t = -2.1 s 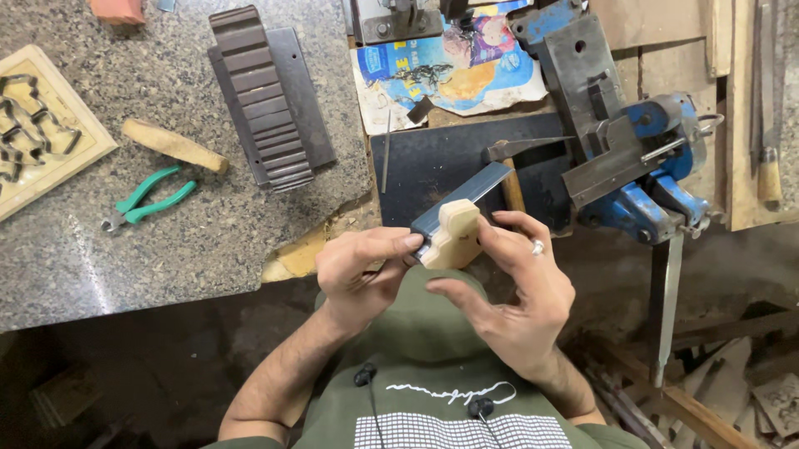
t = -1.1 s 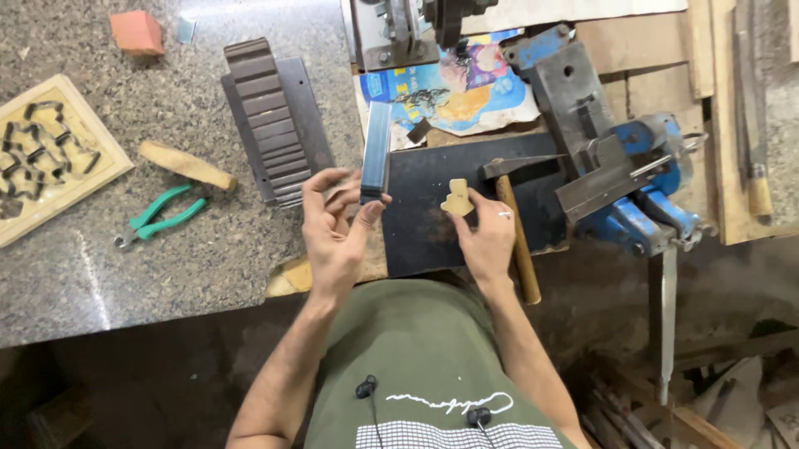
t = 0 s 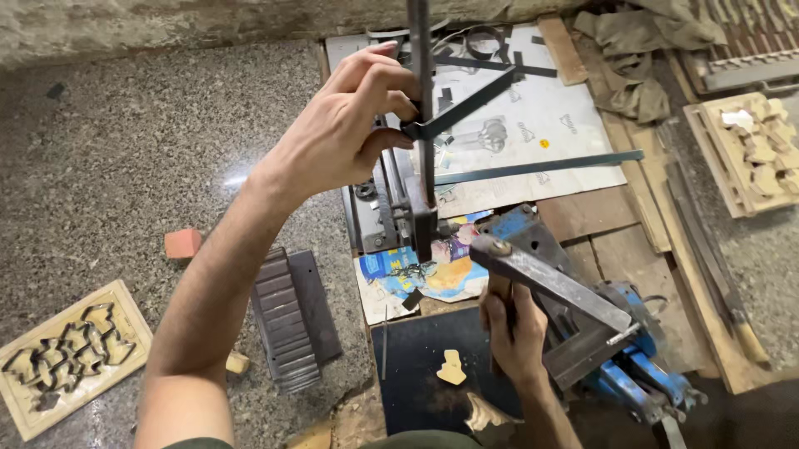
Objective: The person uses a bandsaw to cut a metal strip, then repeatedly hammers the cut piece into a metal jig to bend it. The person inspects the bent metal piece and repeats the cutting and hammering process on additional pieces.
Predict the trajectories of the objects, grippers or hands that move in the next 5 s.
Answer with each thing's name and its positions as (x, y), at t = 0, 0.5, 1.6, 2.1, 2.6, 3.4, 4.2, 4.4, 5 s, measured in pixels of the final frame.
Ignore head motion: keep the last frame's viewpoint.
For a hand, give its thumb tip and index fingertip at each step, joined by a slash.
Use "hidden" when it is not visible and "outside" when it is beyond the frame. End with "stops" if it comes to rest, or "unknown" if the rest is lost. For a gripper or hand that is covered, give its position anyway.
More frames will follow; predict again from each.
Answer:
blue steel strip: (459, 109) (451, 117) (424, 124) (392, 327) (433, 429) outside outside outside outside
small wooden template piece: (451, 368) (451, 368) (451, 368) (451, 368) (450, 429) outside outside outside outside
wooden-handled hammer: (509, 274) (486, 211) (471, 323) (483, 390) stops
left hand: (413, 136)/(409, 93) (420, 140)/(407, 89) (394, 156)/(392, 100) (320, 344)/(334, 318) outside/(376, 438) outside outside outside outside
right hand: (495, 294)/(498, 272) (467, 217)/(473, 204) (473, 335)/(474, 314) (436, 406)/(436, 370) outside outside outside outside outside

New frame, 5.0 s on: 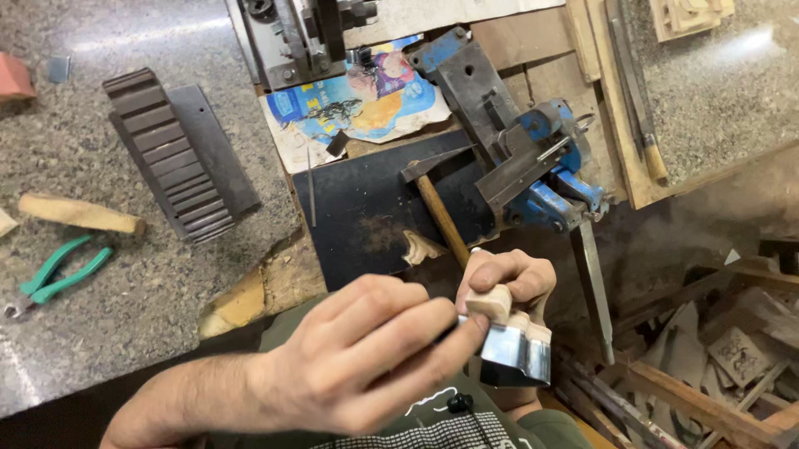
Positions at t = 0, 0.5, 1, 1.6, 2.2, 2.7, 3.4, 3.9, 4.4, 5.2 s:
blue steel strip: (506, 350) (523, 346) (474, 245) (516, 89) (498, 90) (493, 90) (495, 97) (521, 83) (615, 193) (299, 221)
small wooden template piece: (502, 311) (506, 310) (413, 224) (404, 220) (396, 217) stops
long steel bender lever: (595, 291) (595, 291) (595, 291) (595, 291) (586, 311) (564, 293) (572, 298) (573, 294) (614, 284) (614, 284)
left hand: (441, 340)/(476, 319) (450, 355)/(509, 319) (444, 239)/(471, 216) (513, 99)/(518, 86) (496, 97)/(495, 85) (486, 97)/(491, 88) (482, 103)/(490, 95) (508, 89)/(521, 81) (592, 185)/(624, 183) (303, 267)/(307, 249)
right hand: (522, 319)/(514, 289) (530, 322)/(522, 300) (422, 235)/(418, 203) (585, 292)/(602, 270) (635, 362)/(645, 362) (599, 331)/(610, 336) (612, 344)/(624, 344) (611, 348)/(620, 346) (627, 255)/(616, 216) (390, 242)/(388, 205)

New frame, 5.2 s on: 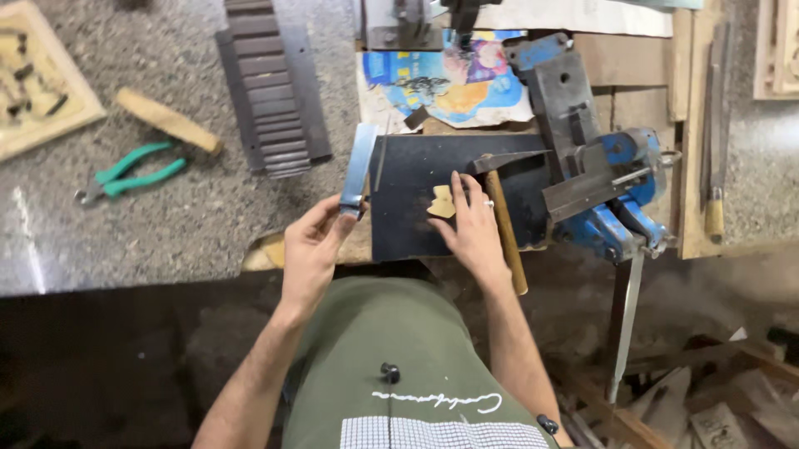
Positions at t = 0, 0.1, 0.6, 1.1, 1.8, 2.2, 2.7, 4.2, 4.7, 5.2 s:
blue steel strip: (358, 168) (366, 173) (441, 209) (477, 232) (291, 178) (264, 152) (294, 153) stops
small wooden template piece: (442, 202) (441, 201) (446, 247) (492, 279) (407, 190) stops
wooden-handled hammer: (499, 206) (499, 206) (499, 206) (499, 206) (499, 206) (486, 185) (491, 203) (383, 258) (369, 241) (384, 264)
left hand: (352, 215)/(357, 199) (347, 216)/(356, 201) (391, 263)/(412, 239) (440, 313)/(449, 271) (306, 216)/(306, 207) (281, 189)/(282, 189) (295, 195)/(296, 191) (296, 188)/(300, 187) stops
right hand: (434, 215)/(444, 178) (435, 216)/(445, 175) (412, 274)/(464, 207) (460, 286)/(521, 237) (410, 229)/(421, 187) (461, 219)/(489, 187) (450, 251)/(469, 237) (341, 296)/(359, 271) (341, 300)/(352, 274) (327, 296)/(338, 272)

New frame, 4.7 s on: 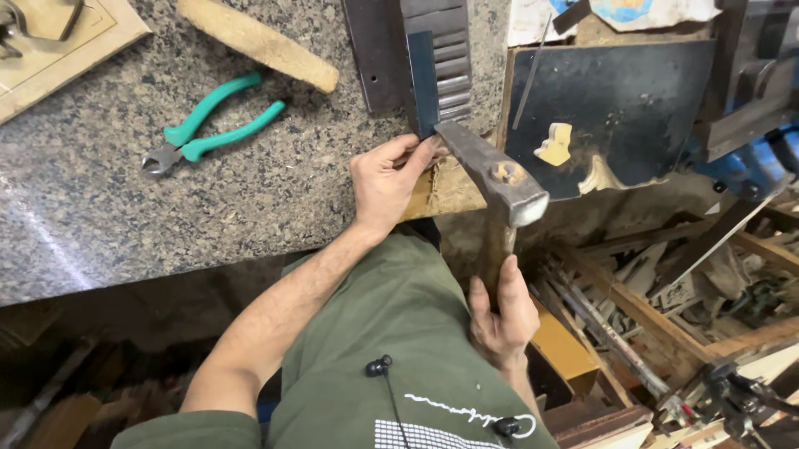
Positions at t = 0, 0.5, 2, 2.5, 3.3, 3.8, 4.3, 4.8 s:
blue steel strip: (423, 85) (433, 83) (429, 81) (444, 71) (430, 72) (432, 65) (435, 75) (434, 72)
wooden-handled hammer: (503, 210) (543, 255) (499, 204) (581, 251) (498, 199) (518, 202) (535, 228) (486, 200)
left hand: (435, 141)/(434, 138) (436, 142)/(435, 138) (438, 135)/(445, 134) (440, 138)/(443, 142) (440, 130)/(449, 129) (437, 133)/(447, 140) (437, 130)/(448, 137) (441, 127)/(453, 136)
right hand: (483, 287)/(515, 268) (482, 290)/(514, 274) (478, 280)/(513, 261) (491, 293)/(541, 283) (483, 281)/(508, 263) (483, 280)/(501, 266) (481, 279)/(520, 268) (471, 277)/(500, 257)

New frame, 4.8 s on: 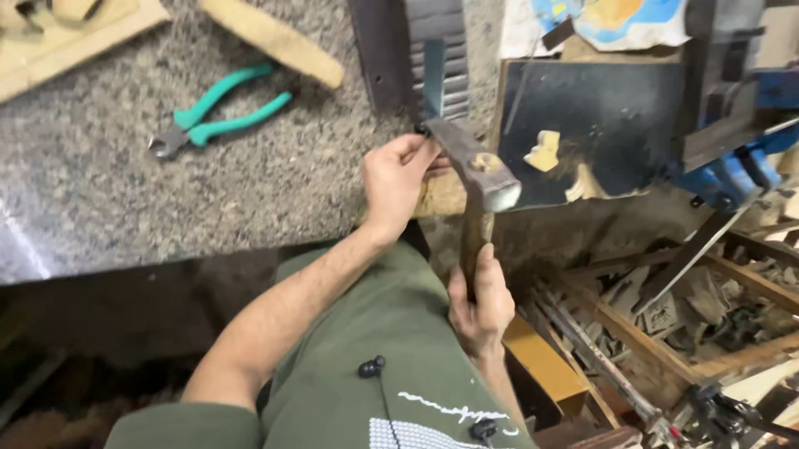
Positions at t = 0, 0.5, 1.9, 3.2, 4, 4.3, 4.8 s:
blue steel strip: (433, 82) (441, 71) (438, 72) (702, 183) (770, 233) outside (465, 136)
small wooden template piece: (543, 151) (543, 151) (543, 151) (626, 228) (638, 261) (643, 266) (525, 160)
wooden-handled hammer: (479, 200) (531, 211) (550, 209) outside stops
left hand: (439, 132)/(448, 142) (436, 136)/(443, 149) (438, 127)/(448, 144) (624, 276)/(626, 256) (665, 317)/(674, 282) (711, 342)/(721, 313) (455, 193)/(456, 182)
right hand: (463, 277)/(491, 255) (476, 276)/(518, 259) (494, 269)/(534, 254) (647, 284)/(768, 219) (645, 315)/(774, 259) (647, 311)/(789, 271) (523, 184)/(562, 142)

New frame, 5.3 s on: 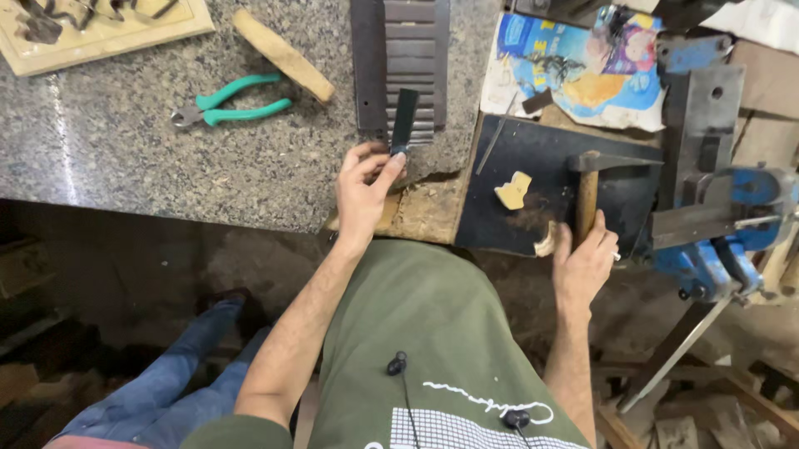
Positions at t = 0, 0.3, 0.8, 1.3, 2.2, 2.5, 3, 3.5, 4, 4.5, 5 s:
blue steel strip: (403, 122) (408, 129) (420, 132) (423, 133) (432, 135) (429, 136) (425, 134) (429, 136) (428, 134) stops
wooden-handled hammer: (587, 200) (577, 199) (452, 189) (436, 182) (460, 221) (445, 208) (419, 179) (450, 195) (427, 176) (455, 201) (425, 182)
left hand: (397, 159)/(396, 157) (404, 157)/(410, 160) (410, 158)/(417, 160) (411, 158)/(420, 159) (415, 161)/(420, 164) (413, 160)/(418, 163) (414, 160)/(419, 165) (414, 158)/(417, 163) (416, 153)/(421, 160) (416, 158)/(420, 163) (416, 150)/(422, 157)
right hand: (560, 222)/(601, 208) (560, 245)/(587, 231) (449, 278)/(480, 258) (440, 281)/(465, 259) (430, 277)/(456, 258) (430, 283)/(446, 265) (421, 277)/(447, 256) (440, 273)/(472, 254) (437, 274)/(460, 251) (443, 280)/(449, 265) (431, 268)/(460, 244)

